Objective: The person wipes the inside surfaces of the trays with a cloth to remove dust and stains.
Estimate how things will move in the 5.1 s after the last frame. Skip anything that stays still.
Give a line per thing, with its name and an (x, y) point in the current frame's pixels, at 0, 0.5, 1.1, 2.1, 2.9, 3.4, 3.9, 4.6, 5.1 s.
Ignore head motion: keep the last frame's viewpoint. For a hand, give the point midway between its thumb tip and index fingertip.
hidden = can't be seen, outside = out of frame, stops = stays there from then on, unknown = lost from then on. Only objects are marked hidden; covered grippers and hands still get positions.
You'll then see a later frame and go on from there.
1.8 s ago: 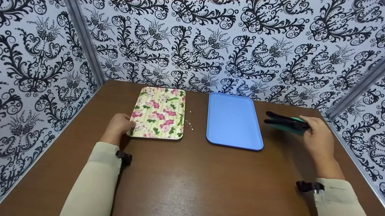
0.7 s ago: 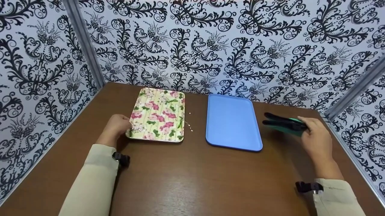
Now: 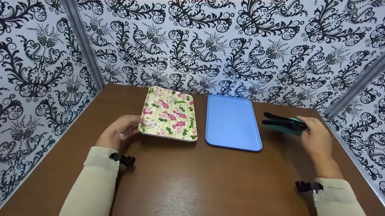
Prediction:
floral patterned tray: (169, 113) (178, 111) (188, 106) (202, 112) stops
green cloth with black trim: (285, 124) (285, 124) (284, 124) (280, 124) (240, 113) (226, 120) (223, 122) (218, 123) (209, 123)
left hand: (147, 121) (156, 119) (169, 120) (183, 125) (185, 126) stops
right hand: (305, 124) (305, 124) (304, 124) (300, 123) (259, 109) (240, 123) (228, 134) (217, 137) (208, 138)

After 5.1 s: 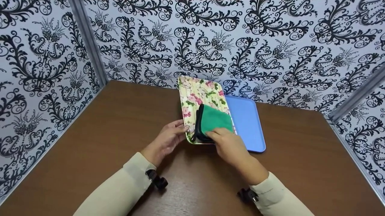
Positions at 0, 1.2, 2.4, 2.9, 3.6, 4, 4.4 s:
green cloth with black trim: (214, 123) (211, 124) (230, 119) (232, 119) (221, 121) (213, 122) (206, 120)
right hand: (211, 138) (214, 141) (237, 136) (236, 133) (222, 136) (212, 138) (204, 136)

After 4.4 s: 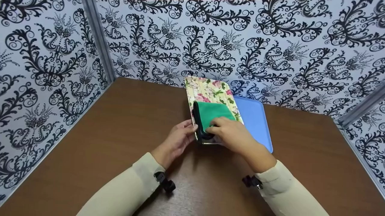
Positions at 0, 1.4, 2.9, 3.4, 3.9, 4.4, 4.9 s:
green cloth with black trim: (213, 120) (211, 107) (234, 108) (232, 108) (226, 107) (219, 106) (211, 103)
right hand: (210, 136) (214, 120) (237, 125) (232, 121) (224, 119) (215, 118) (208, 116)

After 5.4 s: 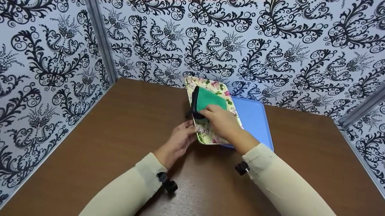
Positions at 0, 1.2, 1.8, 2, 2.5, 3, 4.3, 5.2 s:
green cloth with black trim: (209, 103) (218, 104) (225, 103) (228, 102) (226, 101) (219, 99) (210, 100) (220, 100)
right hand: (205, 116) (222, 121) (229, 115) (231, 116) (223, 115) (215, 113) (209, 117) (223, 113)

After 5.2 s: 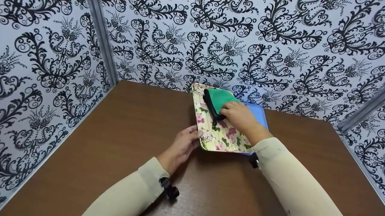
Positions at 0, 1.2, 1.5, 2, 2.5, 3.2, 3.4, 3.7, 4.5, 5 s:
green cloth with black trim: (221, 104) (224, 102) (221, 101) (216, 99) (213, 99) (213, 99) (215, 101) (219, 100) (230, 101) (227, 101)
right hand: (223, 116) (224, 117) (221, 114) (215, 112) (212, 111) (214, 114) (217, 115) (221, 114) (232, 115) (227, 115)

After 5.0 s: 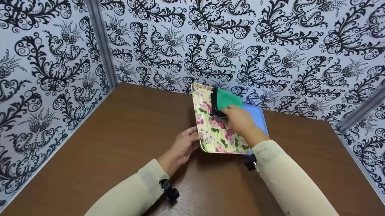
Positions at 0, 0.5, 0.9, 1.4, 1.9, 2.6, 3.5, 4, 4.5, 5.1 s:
green cloth with black trim: (226, 103) (218, 102) (213, 103) (210, 105) (208, 106) (214, 109) (224, 109) (225, 109) (216, 110) (209, 112)
right hand: (226, 116) (216, 117) (210, 118) (207, 119) (206, 122) (218, 123) (228, 123) (226, 123) (217, 125) (208, 128)

